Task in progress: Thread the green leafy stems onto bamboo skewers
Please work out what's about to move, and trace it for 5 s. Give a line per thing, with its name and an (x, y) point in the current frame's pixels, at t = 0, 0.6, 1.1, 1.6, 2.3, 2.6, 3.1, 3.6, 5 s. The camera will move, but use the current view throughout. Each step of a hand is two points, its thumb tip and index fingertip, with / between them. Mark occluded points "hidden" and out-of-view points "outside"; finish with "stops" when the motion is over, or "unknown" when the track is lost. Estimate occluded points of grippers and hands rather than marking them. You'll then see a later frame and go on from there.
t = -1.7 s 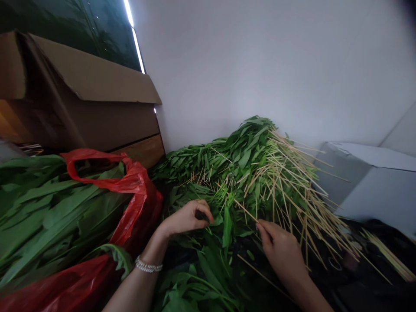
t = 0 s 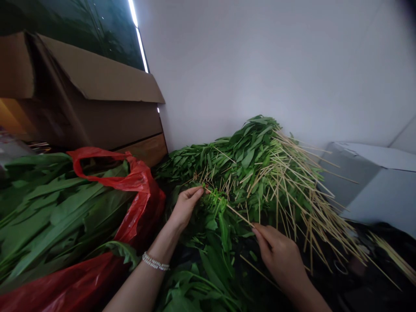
bamboo skewer loaded with greens: (235, 211) (235, 212) (235, 214) (236, 210) (241, 206) (233, 212) (242, 201) (259, 187) hidden
left hand: (205, 190)/(208, 189) (207, 193)/(209, 192) (206, 193)/(207, 193) (205, 191)/(209, 190) (198, 186)/(197, 182) (201, 188)/(200, 183) (217, 208)/(213, 187) (205, 206)/(211, 209) (209, 212)/(212, 201)
right hand: (257, 233)/(250, 226) (257, 232)/(251, 228) (257, 232)/(249, 229) (259, 231)/(252, 227) (262, 228)/(256, 226) (256, 233)/(249, 229) (265, 228)/(259, 221) (285, 220)/(279, 211) (302, 135)/(296, 131)

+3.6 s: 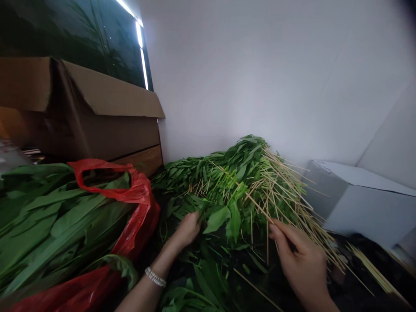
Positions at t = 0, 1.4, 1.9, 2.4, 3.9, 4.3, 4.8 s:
bamboo skewer: (258, 290) (258, 290) (258, 290) (259, 292) (306, 293) (282, 269) (259, 244)
left hand: (201, 219)/(207, 222) (204, 225)/(208, 213) (204, 222)/(207, 211) (203, 207)/(203, 206) (225, 225)/(222, 223) (221, 220)/(221, 220) (219, 218)/(220, 217)
right hand: (274, 230)/(268, 222) (286, 155)/(281, 151) unknown

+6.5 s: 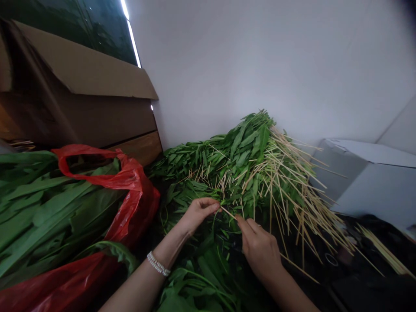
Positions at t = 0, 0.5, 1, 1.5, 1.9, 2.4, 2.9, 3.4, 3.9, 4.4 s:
bamboo skewer: (262, 241) (265, 245) (260, 235) (247, 246) (249, 246) (262, 238) (263, 240) stops
green leafy stem: (215, 220) (226, 229) (248, 244) (221, 247) (221, 245) (231, 229) stops
green leafy stem: hidden hidden hidden hidden (210, 212) (212, 198) (216, 199) stops
left hand: (221, 205)/(221, 207) (229, 215)/(228, 216) (210, 199)/(213, 198) (212, 208)/(215, 203) (211, 211)/(214, 209) (214, 199)/(216, 195) (217, 199)/(220, 198) stops
right hand: (245, 227)/(236, 216) (241, 226)/(234, 219) (248, 236)/(240, 223) (231, 249)/(223, 236) (232, 248)/(223, 236) (247, 230)/(237, 217) stops

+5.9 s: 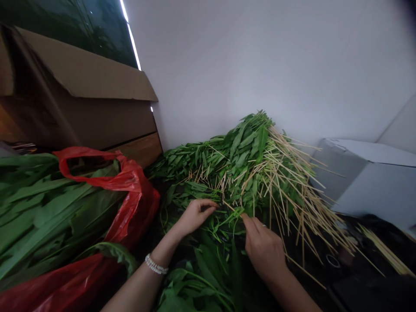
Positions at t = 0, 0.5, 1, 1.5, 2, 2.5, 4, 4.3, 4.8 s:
bamboo skewer: (266, 239) (268, 241) (267, 241) (266, 241) (263, 240) (262, 241) (263, 247) (258, 247) (256, 250)
green leafy stem: hidden hidden (215, 199) (216, 206) (216, 199) (218, 202) (226, 217) hidden hidden
left hand: (216, 209)/(220, 208) (216, 241)/(224, 241) (214, 203)/(218, 201) (214, 215)/(224, 210) (217, 203)/(221, 199) (219, 203)/(221, 200) (225, 216)/(225, 216) (217, 208)/(220, 211) (214, 217)/(216, 216)
right hand: (251, 226)/(242, 215) (254, 227)/(245, 216) (252, 227)/(243, 217) (250, 227)/(242, 217) (248, 228)/(239, 217) (246, 228)/(238, 217) (244, 232)/(234, 219) (236, 238)/(231, 238) (232, 242)/(225, 237)

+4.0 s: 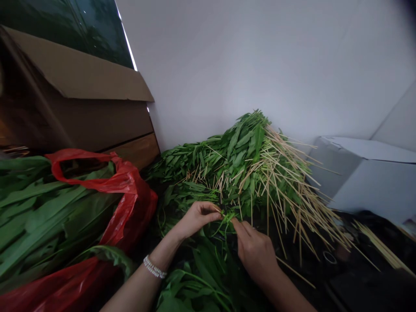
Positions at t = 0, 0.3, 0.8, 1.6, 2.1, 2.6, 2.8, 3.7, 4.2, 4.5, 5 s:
green leafy stem: hidden hidden (210, 214) (199, 226) (199, 229) (198, 228) (198, 229) (197, 234) stops
left hand: (223, 215)/(223, 216) (214, 208)/(218, 211) (212, 217)/(214, 216) (215, 204)/(215, 199) (217, 207)/(217, 203) (215, 209)/(215, 207) (216, 211)/(216, 209) (207, 203)/(214, 198) (206, 205)/(209, 202) (209, 199)/(211, 196) (210, 198)/(208, 196)
right hand: (242, 231)/(231, 219) (234, 237)/(228, 238) (230, 241)/(222, 237) (241, 228)/(234, 218) (242, 228)/(234, 220) (241, 230)/(232, 220) (241, 231)/(232, 220) (233, 235)/(226, 229) (233, 236)/(225, 229) (236, 232)/(229, 225) (238, 230)/(230, 224)

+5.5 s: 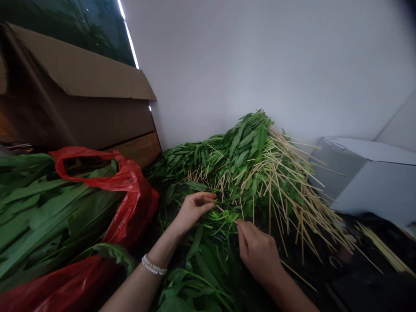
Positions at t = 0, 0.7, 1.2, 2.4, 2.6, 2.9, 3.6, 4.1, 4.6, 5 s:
green leafy stem: (214, 201) (215, 203) (216, 207) (224, 209) hidden hidden hidden hidden hidden hidden
green leafy stem: hidden hidden hidden hidden hidden hidden (217, 216) (216, 207) stops
left hand: (217, 205)/(216, 197) (219, 208)/(217, 195) (218, 209)/(217, 208) (218, 220)/(219, 219) (220, 219)/(222, 219) (213, 226)/(223, 223) (216, 219)/(220, 217) (217, 209)/(217, 207) (218, 203)/(218, 203) (218, 204)/(218, 204)

